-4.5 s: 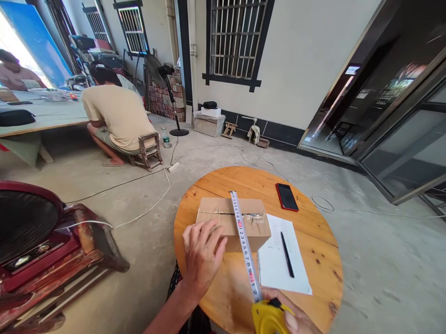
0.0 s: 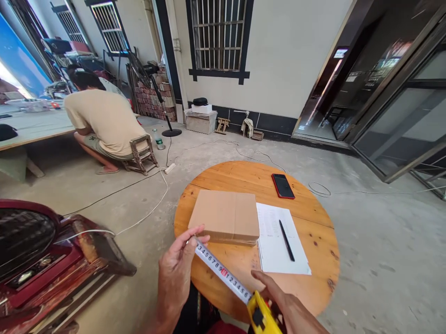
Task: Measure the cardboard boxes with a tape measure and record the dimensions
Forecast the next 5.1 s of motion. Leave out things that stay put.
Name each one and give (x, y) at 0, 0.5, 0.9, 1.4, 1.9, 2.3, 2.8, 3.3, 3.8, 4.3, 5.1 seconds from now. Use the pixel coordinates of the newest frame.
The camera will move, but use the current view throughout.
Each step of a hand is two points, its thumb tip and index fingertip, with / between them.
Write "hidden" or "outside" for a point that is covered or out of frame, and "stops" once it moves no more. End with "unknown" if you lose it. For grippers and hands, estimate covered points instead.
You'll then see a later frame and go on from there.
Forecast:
brown cardboard box: (224, 216) (224, 216) (224, 216) (213, 213) (209, 211) stops
yellow tape measure: (263, 315) (239, 226) (223, 209) (215, 203) stops
black pen: (286, 240) (286, 240) (286, 240) (286, 240) (289, 235) (325, 256) (357, 270) (318, 280) (289, 240) (285, 244) (282, 243)
left hand: (195, 239)/(198, 229) (191, 259)/(190, 240) (197, 243)/(187, 230) (196, 228)/(187, 217) (225, 276)/(229, 268) (272, 279)/(285, 271) (262, 283)/(271, 277) (263, 282)/(273, 277) (267, 277)/(274, 271) (264, 271)/(271, 263) (264, 270)/(272, 261)
right hand: outside/(252, 270) (240, 242)/(228, 215) (227, 226)/(218, 199) (240, 245)/(243, 226) (290, 244)/(289, 242) (322, 256)/(310, 246) (348, 268)/(336, 259) (310, 275)/(299, 271) (274, 237)/(272, 241) (272, 240)/(267, 243) (270, 241)/(265, 243)

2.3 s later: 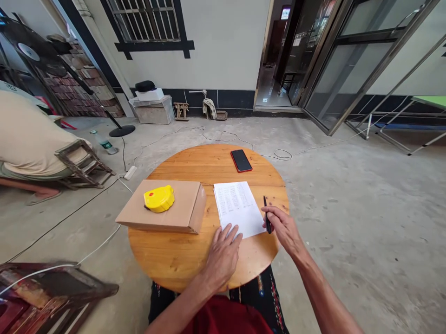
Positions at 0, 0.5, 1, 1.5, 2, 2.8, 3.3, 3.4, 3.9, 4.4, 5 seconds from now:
black pen: (267, 214) (286, 218) (260, 238) (238, 211) (236, 215) stops
left hand: (234, 248)/(245, 237) (225, 255)/(234, 246) (226, 254)/(235, 245) (229, 248)/(235, 240) (227, 243)/(233, 234) stops
right hand: (269, 214)/(261, 209) (284, 218)/(278, 213) (260, 234)/(252, 233) (230, 211)/(230, 215) stops

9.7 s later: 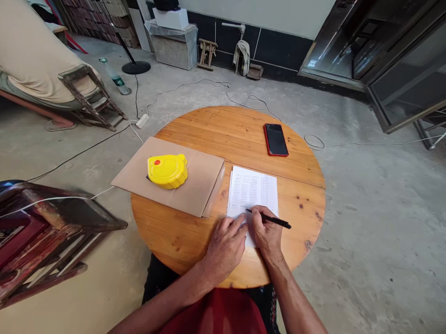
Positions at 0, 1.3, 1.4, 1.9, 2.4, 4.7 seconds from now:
brown cardboard box: (171, 176) (171, 176) (171, 176) (166, 185) (186, 208) (174, 208)
yellow tape measure: (167, 171) (167, 171) (167, 171) (181, 171) (248, 224) hidden
black pen: (269, 218) (252, 210) stops
left hand: (241, 235)/(251, 225) (158, 235)/(165, 225) (133, 219)/(133, 205) (132, 172)/(130, 161) (144, 233)/(136, 219) (150, 265)/(159, 251)
right hand: (255, 210)/(250, 212) (259, 207)/(252, 198) (240, 201)/(235, 190) (166, 186)/(182, 156) (250, 228)/(243, 207) unknown

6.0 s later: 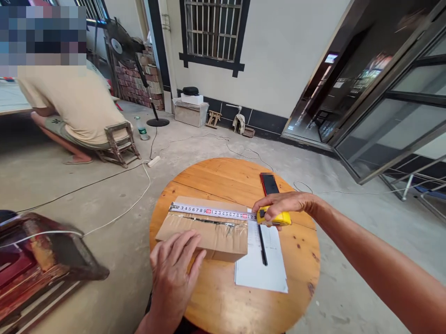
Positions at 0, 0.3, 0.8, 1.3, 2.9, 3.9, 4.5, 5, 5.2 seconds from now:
brown cardboard box: (205, 233) (206, 228) (208, 217) (207, 220) (205, 210) stops
yellow tape measure: (273, 217) (278, 218) (268, 315) outside (241, 299) (218, 295) (228, 314) (238, 319) (229, 291)
left hand: (200, 246)/(203, 237) (201, 244)/(203, 235) (200, 231)/(205, 225) (191, 232)/(197, 228) (182, 211)/(181, 199) (180, 226)/(177, 210) (169, 227)/(161, 209) (170, 242)/(173, 231) (190, 271)/(198, 262)
right hand: (269, 221)/(256, 220) (273, 220)/(258, 217) (262, 286)/(248, 285) (248, 290)/(231, 308) (237, 261)/(226, 262) (215, 258)/(209, 275) (219, 302)/(211, 282) outside/(226, 289) (223, 321)/(222, 272)

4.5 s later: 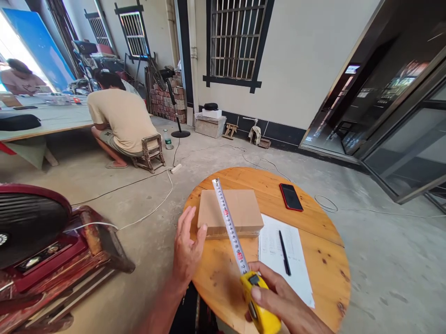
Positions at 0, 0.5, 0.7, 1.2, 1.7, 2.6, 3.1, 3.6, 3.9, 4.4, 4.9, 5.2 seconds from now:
brown cardboard box: (230, 212) (230, 212) (230, 212) (230, 212) (224, 212) (220, 212) stops
yellow tape measure: (260, 302) (266, 315) (256, 288) (228, 204) stops
black pen: (284, 252) (284, 252) (284, 252) (284, 252) (284, 252) (319, 263) (333, 268) (311, 263) (306, 263) stops
left hand: (202, 224)/(195, 208) (205, 237)/(205, 229) (222, 264)/(227, 258) (200, 242)/(196, 227) (203, 231)/(192, 216) (273, 293)/(286, 293) (276, 282)/(285, 278) (276, 283)/(286, 273) stops
right hand: (253, 288)/(240, 276) outside/(252, 288) (253, 314)/(248, 271) (229, 215)/(225, 194) (254, 223)/(254, 213) (320, 265)/(309, 254) (325, 264)/(315, 258) (293, 255)/(290, 258) (290, 256)/(288, 262) stops

